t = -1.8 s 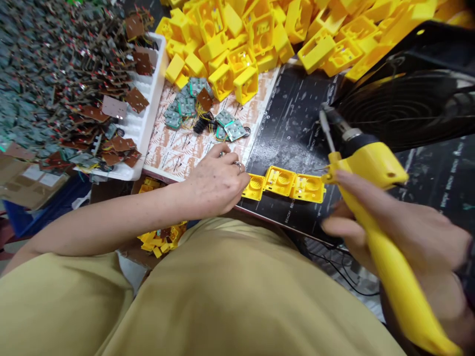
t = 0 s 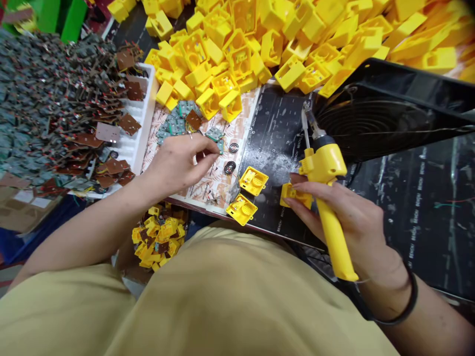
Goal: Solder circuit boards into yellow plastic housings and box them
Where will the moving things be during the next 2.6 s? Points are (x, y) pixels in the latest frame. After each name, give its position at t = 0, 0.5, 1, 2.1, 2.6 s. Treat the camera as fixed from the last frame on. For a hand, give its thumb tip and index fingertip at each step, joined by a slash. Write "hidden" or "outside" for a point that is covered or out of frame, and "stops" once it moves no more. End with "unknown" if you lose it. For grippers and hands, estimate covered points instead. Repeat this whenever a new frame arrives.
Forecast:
yellow soldering gun: (327, 188) (357, 214) (350, 226) (312, 236) (337, 235)
left hand: (216, 160)/(218, 162) (245, 171)/(243, 174) (243, 170)/(240, 174) (250, 168)/(241, 175) (249, 169)/(242, 177)
right hand: (288, 201)/(294, 192) (318, 224)/(321, 206) (326, 222)/(355, 195) (294, 235)/(306, 238) (321, 229)/(328, 241)

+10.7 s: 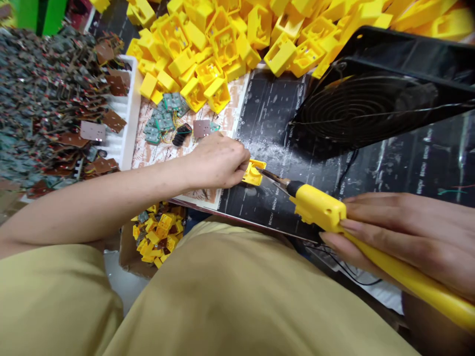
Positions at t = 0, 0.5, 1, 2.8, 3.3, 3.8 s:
yellow soldering gun: (341, 229) (344, 215) (341, 215) hidden (321, 186) (334, 176)
yellow plastic housing: (253, 172) (252, 170) (251, 170) (250, 166) (250, 198) (250, 198)
left hand: (237, 170)/(234, 173) (234, 165)/(234, 166) (238, 161)/(237, 163) (236, 155)/(243, 147) (245, 202)/(247, 176) (230, 93)/(226, 88)
right hand: (319, 241)/(332, 214) (323, 223)/(350, 187) (322, 216)/(331, 190) unknown

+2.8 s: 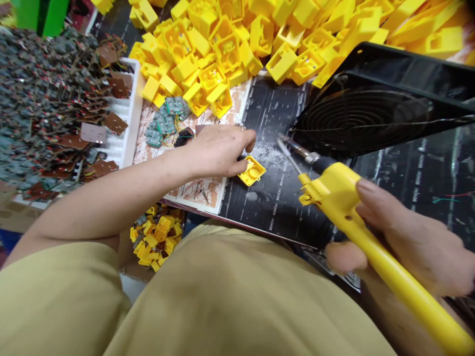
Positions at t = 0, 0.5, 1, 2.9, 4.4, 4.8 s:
yellow soldering gun: hidden (324, 194) (336, 185) (336, 222) (334, 218) (322, 218)
yellow plastic housing: (252, 170) (252, 204) stops
yellow plastic housing: (220, 100) (220, 100) (230, 100) (254, 169) stops
left hand: (239, 160)/(245, 152) (248, 208)/(249, 182) (233, 99)/(229, 93) (238, 167)/(232, 171) (241, 159)/(240, 161) (242, 158)/(243, 161)

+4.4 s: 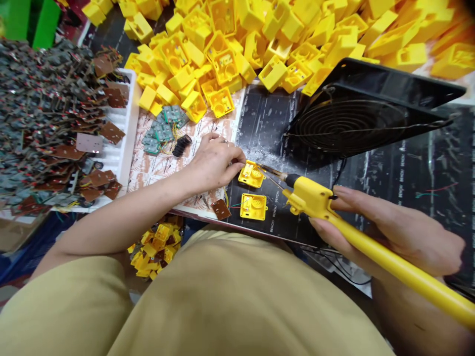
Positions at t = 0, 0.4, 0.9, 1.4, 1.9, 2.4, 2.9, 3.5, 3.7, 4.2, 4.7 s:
yellow soldering gun: (332, 218) (321, 218) (337, 219) (339, 210) (335, 186) (257, 123) (249, 142) (223, 155) (229, 150) (271, 143) (285, 161)
yellow plastic housing: (252, 175) (252, 174) (253, 174) (253, 205) stops
yellow plastic housing: (220, 103) (220, 103) (220, 103) (220, 103) (240, 117) (234, 151) (235, 162) (233, 164) (233, 165) (231, 167) (245, 175)
wired green and brown circuit board: (219, 173) (219, 173) (219, 173) (219, 173) (219, 173) (219, 173) (219, 173) (212, 172) (212, 175) (220, 179) (227, 186)
left hand: (239, 165)/(238, 167) (241, 164)/(241, 167) (242, 162)/(239, 168) (242, 148)/(241, 149) (257, 122)/(237, 120) (195, 155)/(200, 152) (182, 173)/(184, 176) (185, 166)/(190, 168) (187, 165)/(188, 149) (231, 156)/(220, 158) (231, 164)/(230, 168)
right hand: (315, 215)/(323, 194) (302, 220)/(318, 219) (320, 220)/(333, 227) (317, 216)/(335, 178) (300, 204)/(292, 188) (237, 165)/(245, 144) (238, 170)/(231, 157) (209, 182)/(207, 169) (208, 175)/(208, 159) (234, 180)/(240, 155) (261, 181)/(256, 173)

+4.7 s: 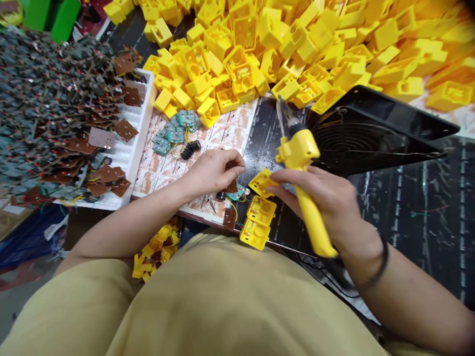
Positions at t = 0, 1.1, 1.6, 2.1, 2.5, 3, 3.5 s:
yellow soldering gun: (301, 173) hidden (324, 227) (328, 222) (323, 223) (340, 217) hidden
yellow plastic housing: (263, 183) (256, 174) stops

